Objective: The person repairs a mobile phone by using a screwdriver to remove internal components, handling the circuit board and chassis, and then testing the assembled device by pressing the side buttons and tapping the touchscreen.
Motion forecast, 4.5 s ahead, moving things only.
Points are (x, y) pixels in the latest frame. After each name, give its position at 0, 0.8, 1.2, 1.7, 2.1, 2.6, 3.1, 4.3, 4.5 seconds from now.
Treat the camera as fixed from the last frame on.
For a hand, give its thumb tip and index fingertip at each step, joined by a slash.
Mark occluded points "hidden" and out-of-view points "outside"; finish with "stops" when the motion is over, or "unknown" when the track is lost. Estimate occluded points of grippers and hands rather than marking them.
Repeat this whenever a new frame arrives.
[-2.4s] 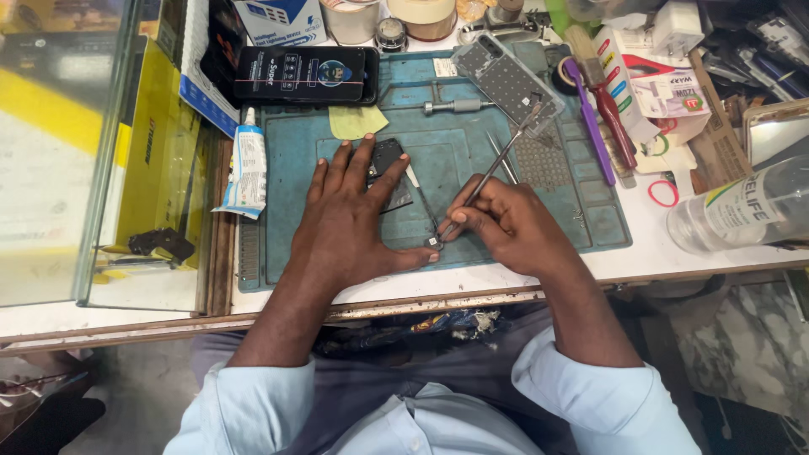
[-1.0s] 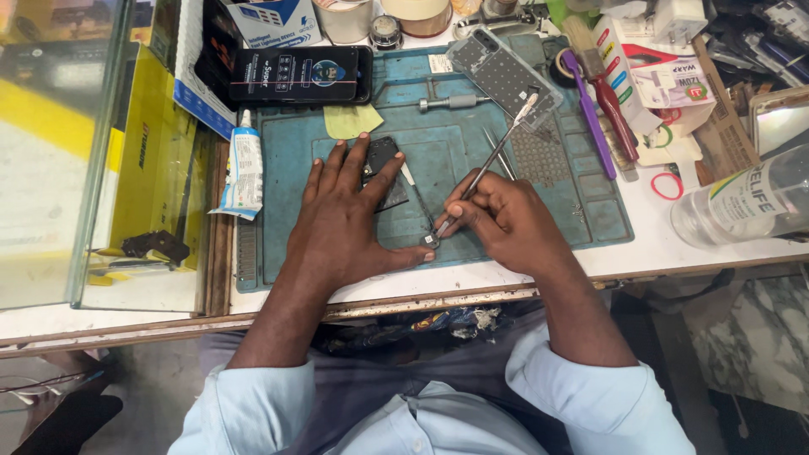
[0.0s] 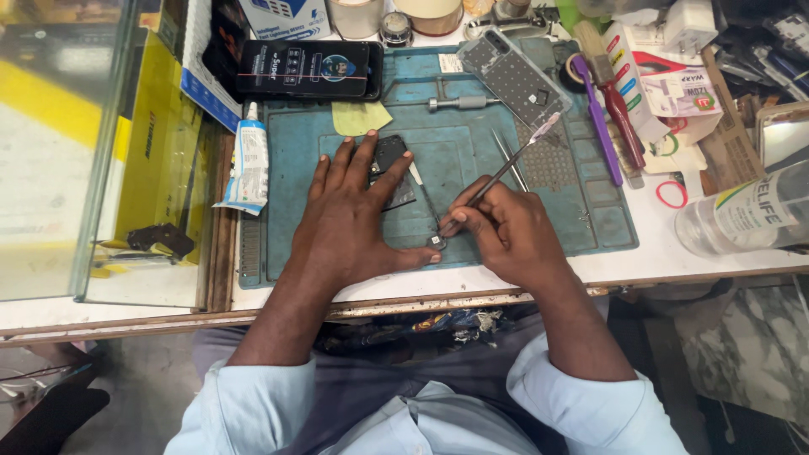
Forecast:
right hand: (458, 212)/(458, 212) (462, 211)/(461, 212) (460, 212)/(459, 210) (463, 209)/(461, 209) (462, 207)/(460, 207) (466, 197)/(463, 199) (459, 208)/(460, 207) stops

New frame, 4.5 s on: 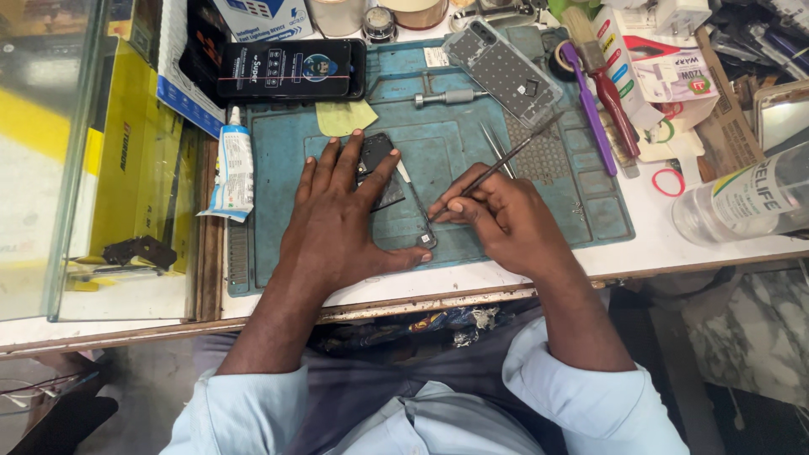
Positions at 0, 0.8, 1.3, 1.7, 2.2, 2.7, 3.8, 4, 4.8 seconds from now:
thin metal pry tool: (497, 166) (456, 140) (457, 173) stops
silver tweezers: (498, 152) (498, 152) (505, 147) (495, 202) (508, 273) (500, 276) (493, 293) (493, 299) (499, 282)
left hand: (428, 265)/(393, 153) (427, 261)/(393, 152) (436, 266)/(395, 153) (429, 240)/(383, 147) (420, 245)/(380, 151) (423, 245)/(383, 149) stops
right hand: (455, 205)/(448, 202) (466, 190)/(466, 173) (505, 159)/(511, 135) (500, 222)/(507, 165) (468, 271)/(471, 244) (462, 270)/(462, 250) (462, 269)/(464, 259) (465, 272)/(465, 267) (470, 265)/(467, 254)

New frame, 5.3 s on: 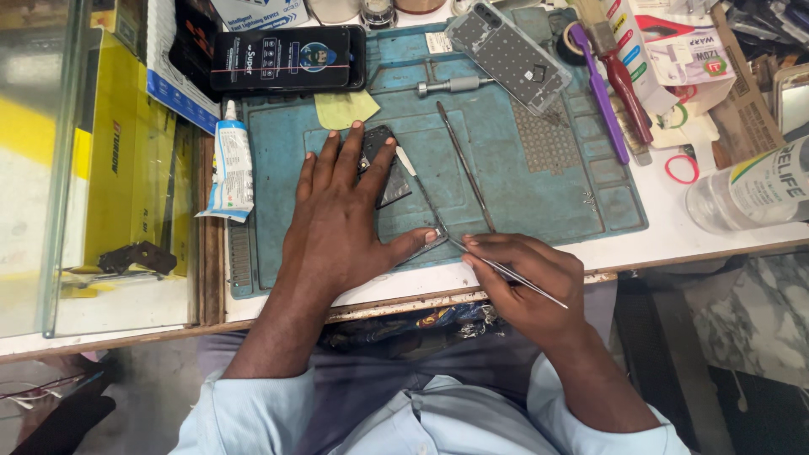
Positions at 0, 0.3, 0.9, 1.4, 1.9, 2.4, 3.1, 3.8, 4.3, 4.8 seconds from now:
silver tweezers: (509, 272) (511, 273) (525, 261) (557, 255) (496, 270) (496, 271) (478, 269) (474, 259) (483, 255) (484, 256)
left hand: (429, 238)/(386, 141) (429, 239)/(385, 142) (422, 227)/(404, 159) (437, 255)/(426, 247) (430, 252)/(364, 127) (429, 256)/(358, 136) stops
right hand: (471, 260)/(476, 245) (475, 257)/(476, 245) (478, 253)/(491, 233) (517, 245)/(523, 232) (467, 254)/(473, 237) (460, 255)/(472, 245) (451, 254)/(468, 250) (445, 239)/(460, 235) (446, 236)/(460, 229) (448, 238)/(466, 233)

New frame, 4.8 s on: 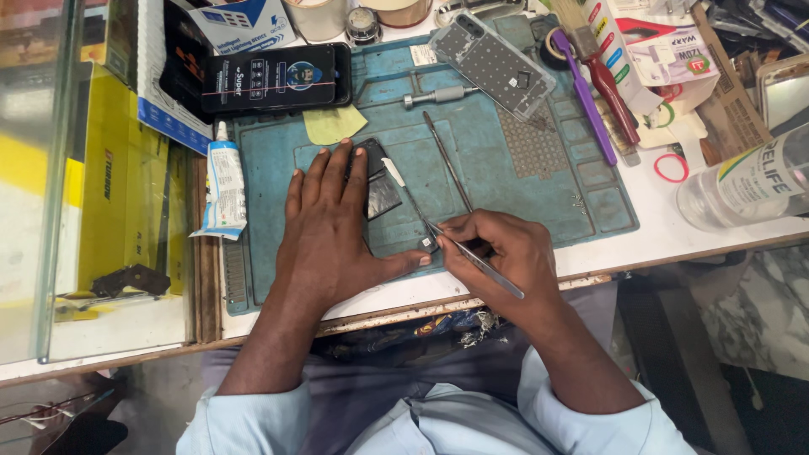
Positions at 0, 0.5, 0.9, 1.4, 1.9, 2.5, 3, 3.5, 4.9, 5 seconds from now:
silver tweezers: (478, 262) (477, 262) (475, 262) (475, 262) (473, 263) (484, 250) (451, 226) (453, 216) (501, 171) (510, 188)
right hand: (442, 245)/(460, 239) (441, 246)/(458, 240) (441, 247)/(457, 240) (440, 243)/(457, 240) (439, 247)/(457, 241) (442, 236)/(454, 219) (434, 220)/(435, 210) (426, 211)/(431, 200) (457, 153)/(446, 113) (463, 174)/(453, 136)

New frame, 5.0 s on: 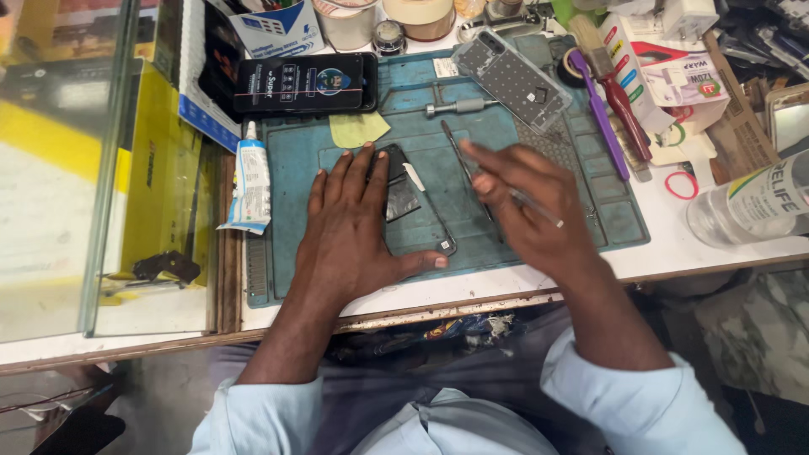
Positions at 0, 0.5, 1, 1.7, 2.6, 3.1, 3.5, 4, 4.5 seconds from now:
silver tweezers: (525, 198) (479, 231) (482, 246) (456, 240) (476, 240) (480, 240) (483, 240) (488, 241) (490, 246)
black phone chassis frame: (403, 202) (403, 203) (403, 207) (407, 195) (420, 191) (423, 191) (428, 191) (426, 198) (421, 200)
left hand: (445, 268)/(375, 154) (446, 275)/(362, 141) (361, 192)/(320, 128) (352, 178)/(333, 127) (347, 155)/(351, 151) (350, 165)/(356, 151) (355, 170)/(358, 154) (353, 164)/(357, 160) (369, 181)/(355, 149)
right hand: (480, 183)/(471, 146) (450, 219)/(443, 202) (442, 248)/(447, 218) (400, 284)/(432, 219) (430, 258)/(454, 220) (437, 259)/(457, 221) (444, 255)/(461, 223) (441, 262)/(465, 224) (432, 273)/(464, 226)

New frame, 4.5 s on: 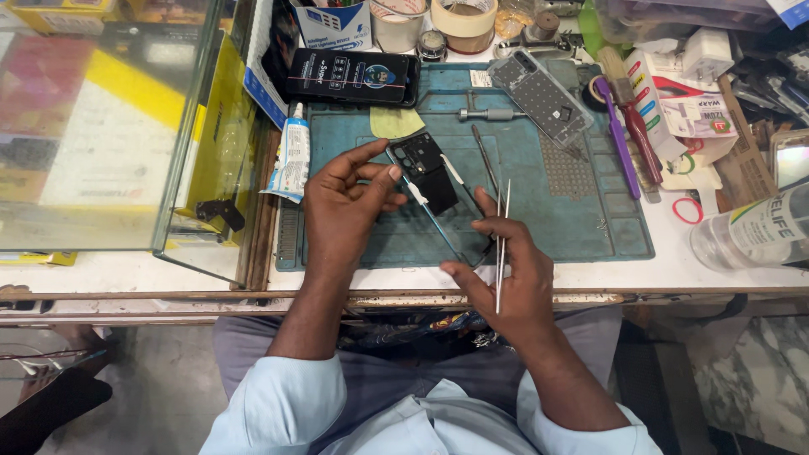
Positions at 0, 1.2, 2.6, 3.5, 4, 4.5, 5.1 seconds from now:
silver tweezers: (502, 246) (492, 276) (555, 242) (541, 253) (522, 242) (605, 190) (585, 153)
black phone chassis frame: (441, 197) (442, 199) (460, 206) (447, 209) (441, 206) (522, 114) (551, 99)
left hand: (395, 174)/(385, 144) (395, 178)/(386, 149) (396, 182)/(396, 151) (389, 185)/(389, 150) (380, 181)/(380, 153) (401, 187)/(392, 144) (416, 201)/(418, 176)
right hand: (443, 266)/(480, 224) (444, 275)/(465, 258) (538, 212)/(541, 175) (515, 226)/(516, 199) (455, 268)/(501, 197) (536, 190)/(592, 143) (543, 142)/(595, 128)

